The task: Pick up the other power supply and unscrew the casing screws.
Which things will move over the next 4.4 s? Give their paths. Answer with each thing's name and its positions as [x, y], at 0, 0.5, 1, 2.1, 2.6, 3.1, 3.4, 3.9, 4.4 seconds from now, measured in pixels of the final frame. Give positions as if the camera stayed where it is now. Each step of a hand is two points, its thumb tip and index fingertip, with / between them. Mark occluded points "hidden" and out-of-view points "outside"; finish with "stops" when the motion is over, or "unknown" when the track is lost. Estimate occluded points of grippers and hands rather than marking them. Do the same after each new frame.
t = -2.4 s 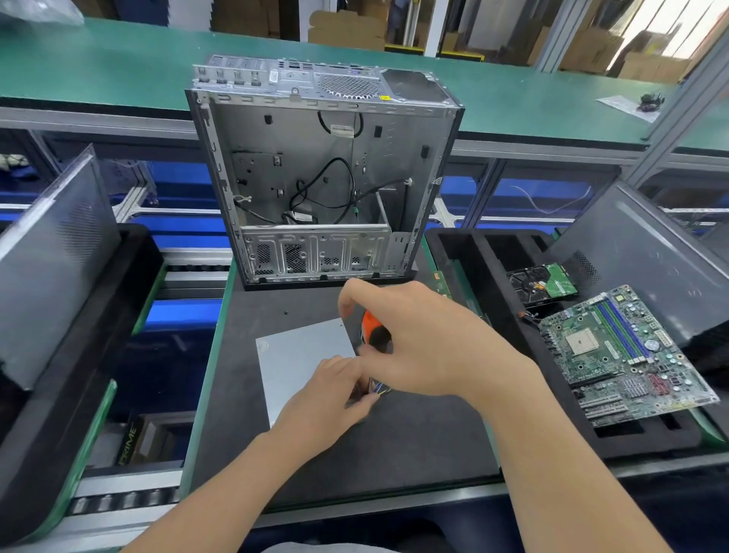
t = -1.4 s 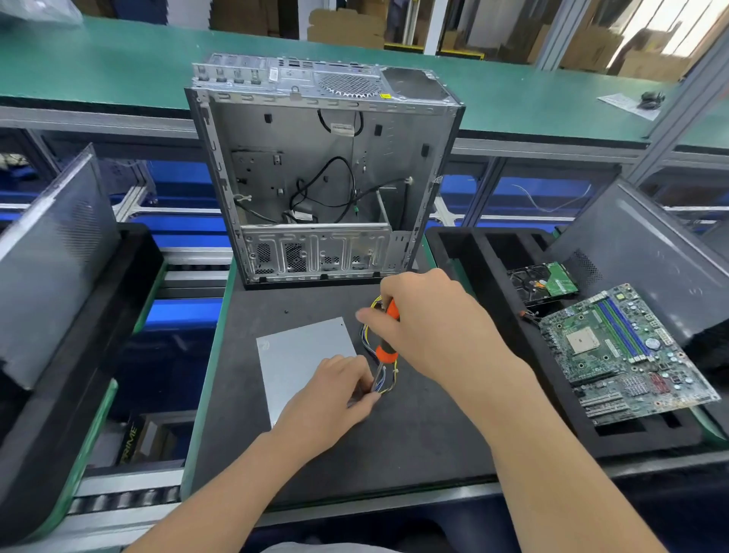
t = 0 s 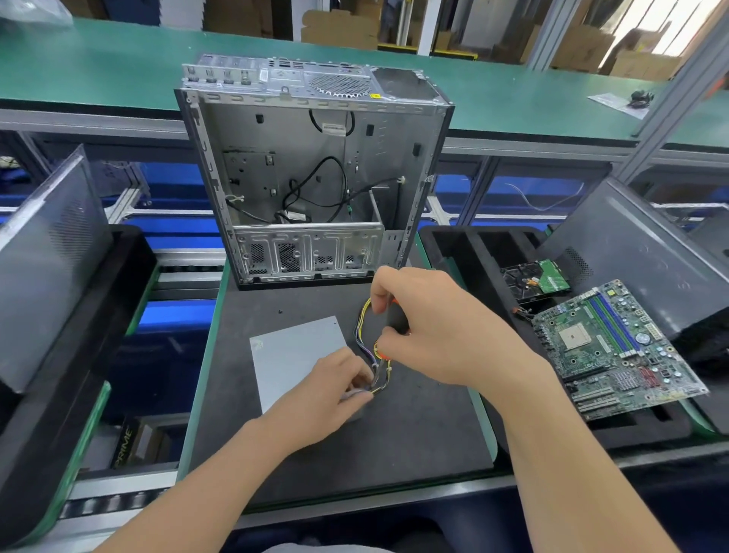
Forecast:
orange and black screwdriver: [386, 345] [388, 344] [388, 343] [379, 342] [376, 342] [378, 329] [378, 336] [371, 291] [318, 305]
left hand: [370, 391]/[368, 386] [364, 389]/[358, 385] [360, 395]/[363, 387] [363, 396]/[364, 393] [364, 390]/[360, 387] [356, 408]/[346, 396] [361, 403]/[345, 389] [288, 305]/[285, 308] [282, 324]/[274, 312]
right hand: [386, 330]/[380, 310] [389, 329]/[387, 309] [390, 331]/[387, 312] [354, 317]/[373, 313] [354, 315]/[371, 316] [379, 331]/[366, 309] [355, 309]/[372, 303] [372, 291]/[379, 286] [325, 316]/[327, 311]

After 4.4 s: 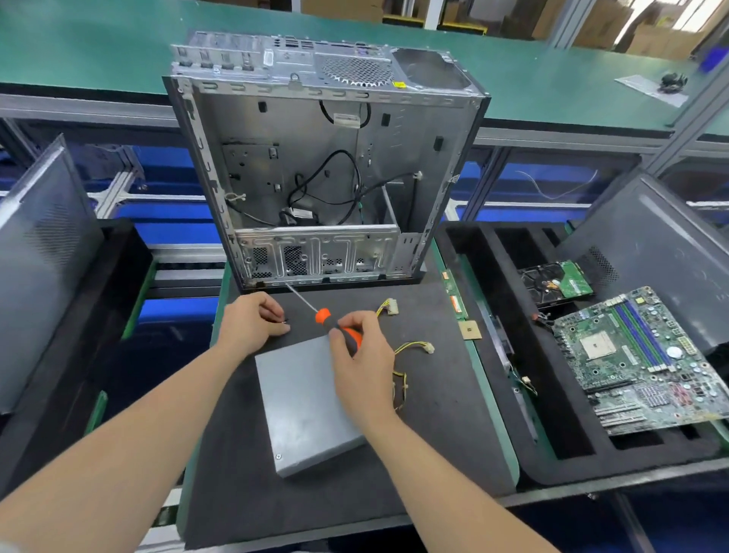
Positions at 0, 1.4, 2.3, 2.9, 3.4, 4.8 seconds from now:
orange and black screwdriver: [331, 323] [332, 337] [340, 367] [345, 368] [294, 386] [291, 394]
grey metal power supply cover: [310, 399] [329, 414] [344, 421] stops
power supply body with circuit board and wires: [316, 408] [327, 420] [343, 419] stops
left hand: [289, 334]/[280, 321] [269, 399]/[273, 370] [281, 436]/[283, 420] [285, 431]/[284, 417] [289, 431]/[283, 418] [288, 433]/[277, 406]
right hand: [339, 334]/[342, 330] [346, 332]/[349, 329] [334, 351]/[347, 329] [337, 350]/[352, 328] [277, 384]/[289, 354] [275, 393]/[278, 373]

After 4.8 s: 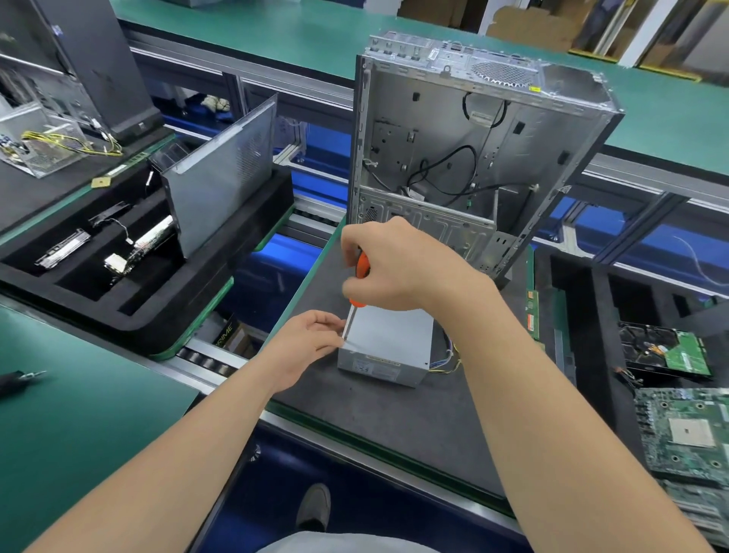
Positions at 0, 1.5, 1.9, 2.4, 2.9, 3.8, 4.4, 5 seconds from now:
left hand: [343, 343]/[342, 323] [342, 343]/[344, 324] [344, 343]/[347, 325] [344, 342]/[349, 327] [343, 343]/[349, 327] [343, 340]/[348, 337] [342, 339]/[349, 337] [351, 330]/[354, 323]
right hand: [350, 278]/[357, 267] [358, 276]/[347, 257] [353, 265]/[359, 251] [363, 263]/[354, 253] [359, 263]/[356, 251] [361, 269]/[347, 249] [358, 263]/[350, 253] [363, 266]/[357, 250]

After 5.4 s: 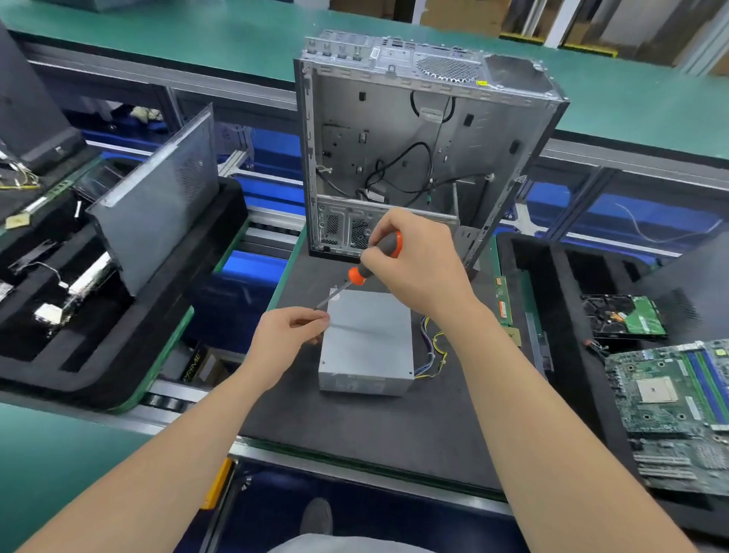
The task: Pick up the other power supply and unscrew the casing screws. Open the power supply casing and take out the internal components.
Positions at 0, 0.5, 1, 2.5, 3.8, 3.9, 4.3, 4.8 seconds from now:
orange and black screwdriver: [364, 269] [375, 264] [383, 257] [539, 367] stops
left hand: [323, 321]/[326, 317] [329, 287]/[330, 285] [336, 284]/[341, 279] [341, 281]/[321, 298] [335, 298]/[324, 293] [335, 299]/[324, 294] [335, 297]/[325, 295] [330, 293]/[326, 292]
right hand: [373, 254]/[376, 247] [391, 288]/[398, 281] [392, 295]/[398, 272] [416, 296]/[413, 319] [514, 329]/[533, 335] [513, 329]/[525, 338] [493, 303]/[504, 300] [407, 291]/[408, 296]

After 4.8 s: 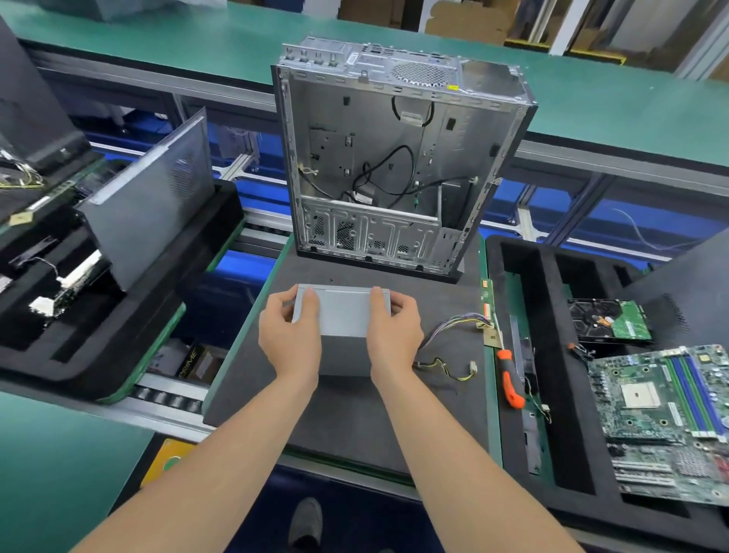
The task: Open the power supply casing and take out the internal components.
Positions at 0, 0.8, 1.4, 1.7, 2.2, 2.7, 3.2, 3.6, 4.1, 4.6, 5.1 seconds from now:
grey metal power supply cover: [343, 325] [343, 324] [338, 324] [327, 324] [331, 327] [342, 332] [370, 319] [377, 317] [394, 319] stops
power supply body with circuit board and wires: [343, 333] [344, 331] [340, 330] [333, 330] [333, 329] [343, 312] [371, 311] [377, 310] [392, 318] stops
left hand: [305, 289]/[302, 289] [300, 297]/[291, 282] [299, 299]/[301, 291] [277, 303]/[304, 298] [272, 350]/[285, 355] [287, 316]/[315, 316] [344, 280]/[332, 279] [352, 283]/[333, 273] [357, 280]/[345, 281] [368, 289]/[363, 279] [383, 282]/[352, 273]
right hand: [381, 289]/[384, 294] [376, 304]/[380, 290] [361, 292]/[368, 276] [332, 353]/[341, 283] [335, 342]/[353, 279] [362, 297]/[379, 276] [415, 315]/[396, 305] [420, 322]/[420, 315] [431, 271]/[428, 294] [431, 285]/[432, 298] [418, 284]/[427, 275]

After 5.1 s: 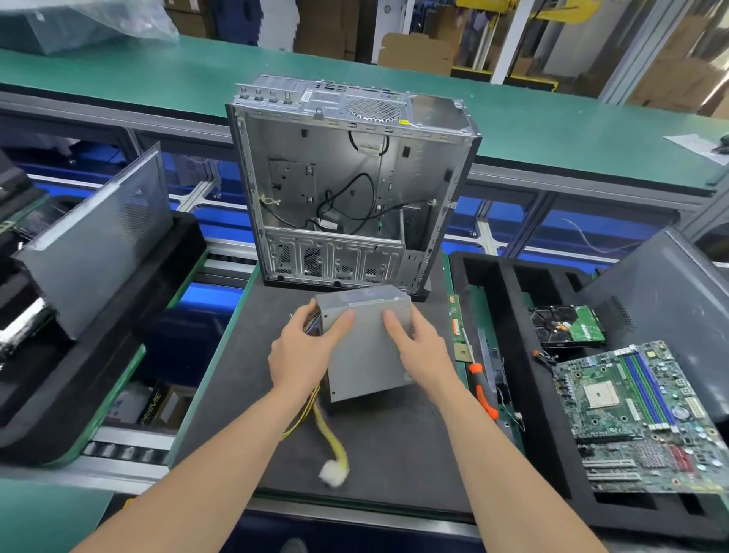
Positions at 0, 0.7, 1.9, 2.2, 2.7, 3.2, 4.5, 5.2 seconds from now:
grey metal power supply cover: [367, 349] [356, 377] [362, 350] [362, 302] [264, 264] [243, 271] [286, 308] [275, 306]
power supply body with circuit board and wires: [364, 347] [356, 386] [358, 397] stops
left hand: [351, 310]/[321, 302] [311, 327]/[317, 362] [314, 313]/[329, 313] [339, 248]/[342, 263] [280, 276]/[313, 242] [249, 292]/[283, 265] [298, 343]/[315, 319] [310, 325]/[317, 322]
right hand: [386, 309]/[395, 298] [385, 348]/[404, 362] [409, 318]/[403, 331] [414, 279]/[405, 290] [340, 289]/[330, 288] [286, 318]/[291, 294] [344, 332]/[342, 328] [345, 337]/[341, 330]

